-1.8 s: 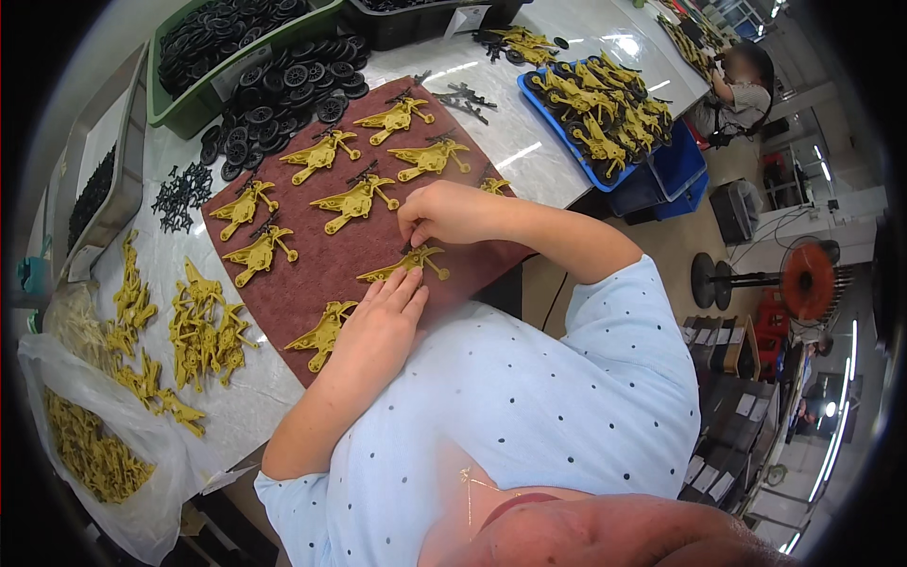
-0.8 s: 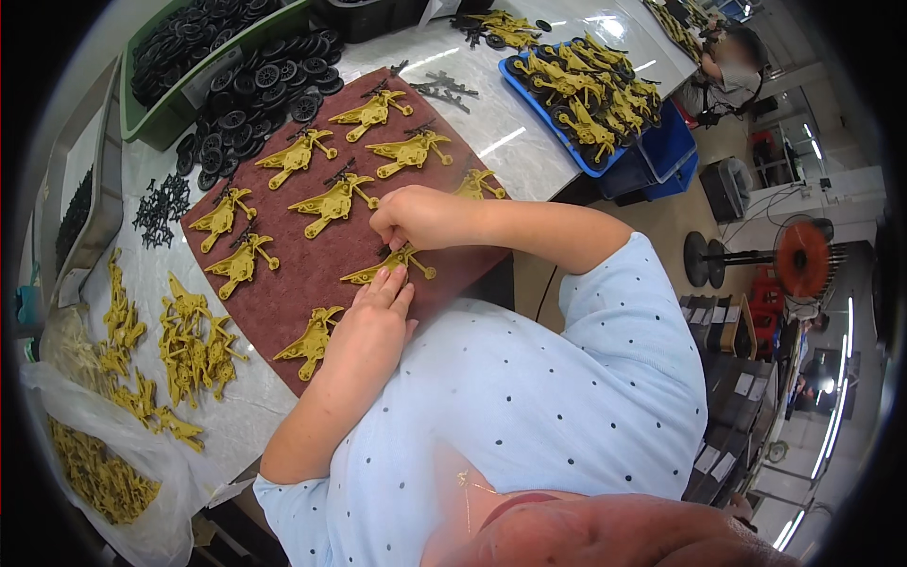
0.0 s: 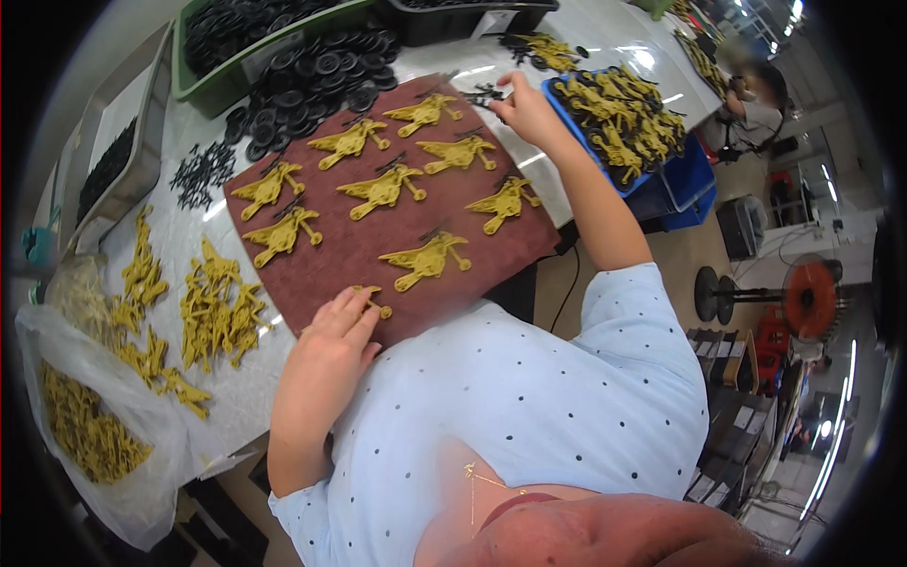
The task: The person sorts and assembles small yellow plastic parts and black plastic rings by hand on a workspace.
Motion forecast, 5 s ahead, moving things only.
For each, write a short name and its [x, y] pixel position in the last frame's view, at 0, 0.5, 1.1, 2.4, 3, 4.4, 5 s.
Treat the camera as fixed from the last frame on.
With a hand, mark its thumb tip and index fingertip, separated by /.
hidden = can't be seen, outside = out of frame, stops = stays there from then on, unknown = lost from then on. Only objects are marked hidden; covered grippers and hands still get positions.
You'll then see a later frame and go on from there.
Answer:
small black toy handlebar: hidden [358, 257] [346, 289] stops
black plastic toy wheel: hidden hidden hidden [372, 67] [466, 78] [455, 118] [455, 117]
black plastic toy wheel: hidden hidden hidden hidden [366, 91] [405, 131] [404, 132]
left hand: [372, 349]/[377, 312] [351, 355]/[353, 325] [357, 344]/[355, 319] [311, 168]/[311, 160] [345, 107]/[364, 95] [398, 150]/[397, 131] [361, 110]/[363, 103]
right hand: [492, 102]/[498, 95] [366, 253]/[349, 248] [358, 281]/[355, 276] [362, 70]/[371, 59] [461, 79]/[460, 75] [449, 113]/[456, 106] [377, 80]/[384, 81]

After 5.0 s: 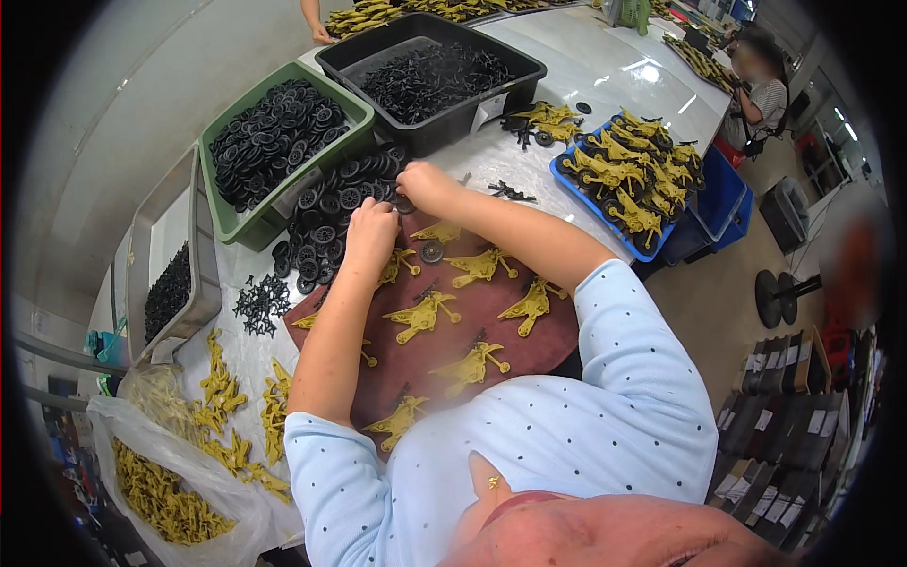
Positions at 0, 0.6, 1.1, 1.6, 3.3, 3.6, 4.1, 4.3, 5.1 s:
black plastic toy wheel: [401, 194] [414, 260] [418, 270] [417, 270] hidden hidden [414, 269] stops
black plastic toy wheel: hidden [359, 273] [365, 290] [366, 295] hidden hidden hidden hidden hidden
black plastic toy wheel: hidden hidden hidden hidden hidden hidden hidden [299, 286] [300, 344]
left hand: [392, 227]/[392, 219] [360, 261]/[357, 257] [366, 284]/[357, 274] [374, 303]/[358, 280] [319, 269]/[312, 259] [353, 370]/[338, 349] [330, 339]/[316, 323] [308, 283]/[294, 269] [316, 346]/[299, 325]
right hand: [400, 193]/[407, 191] [416, 251]/[413, 241] [420, 263]/[420, 253] [420, 264]/[420, 254] [353, 299]/[345, 294] [351, 302]/[345, 293] [353, 307]/[350, 301] [349, 301]/[346, 296] [353, 298]/[353, 295]

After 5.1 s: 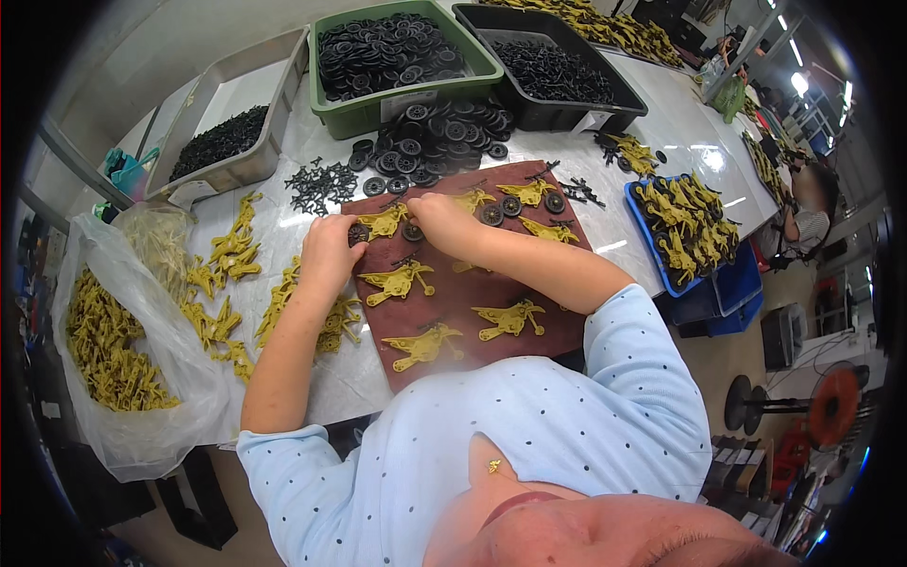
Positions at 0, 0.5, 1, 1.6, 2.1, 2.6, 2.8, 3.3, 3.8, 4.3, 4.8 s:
black plastic toy wheel: hidden hidden hidden hidden hidden [436, 160] [487, 193] [512, 266] stops
black plastic toy wheel: hidden hidden hidden hidden hidden [424, 179] [429, 174] [441, 218] [456, 271] stops
left hand: [361, 248]/[354, 221] [367, 244]/[359, 223] [372, 185]/[367, 173] [374, 316]/[364, 289] [376, 312]/[367, 289] [409, 184]/[418, 174] [422, 181]/[423, 176] [455, 195]/[452, 189] [451, 258]/[450, 252] [453, 260]/[450, 253] [438, 199]/[434, 192]
right hand: [416, 219]/[417, 217] [422, 200]/[420, 196] [394, 184]/[393, 181] [436, 281]/[433, 276] [434, 226]/[434, 223] [447, 157]/[441, 151] [493, 191]/[489, 182] [516, 261]/[514, 255] [516, 266]/[516, 257] [517, 267]/[518, 260] [484, 176]/[485, 174]

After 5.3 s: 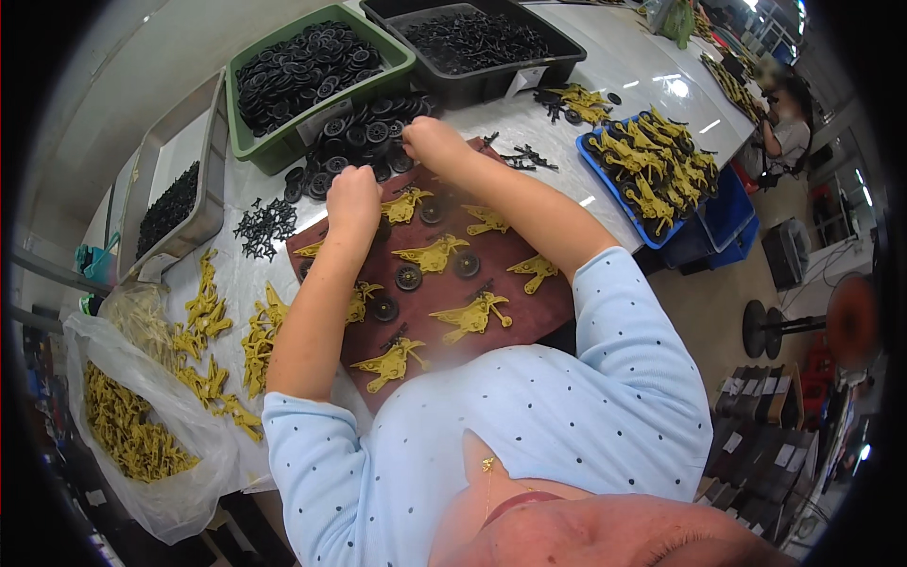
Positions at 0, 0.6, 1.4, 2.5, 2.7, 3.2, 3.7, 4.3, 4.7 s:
black plastic toy wheel: [401, 136] [529, 225] stops
black plastic toy wheel: hidden hidden hidden [539, 169] [569, 246] [570, 263] stops
black plastic toy wheel: hidden hidden hidden [439, 161] [519, 262] hidden hidden hidden hidden
left hand: [372, 188]/[368, 187] [467, 225]/[468, 214] [471, 242]/[468, 223] [439, 160]/[435, 155] [515, 263]/[517, 249] [522, 299]/[527, 278] [525, 309]/[537, 280] [525, 307]/[535, 278] [524, 306]/[526, 284]
right hand: [409, 151]/[414, 144] [536, 218]/[534, 217] [528, 219]/[528, 214] [539, 179]/[533, 176] [573, 242]/[568, 237] [575, 259]/[573, 255] [574, 260]/[572, 251] [573, 262]/[572, 253] [571, 246]/[569, 232]

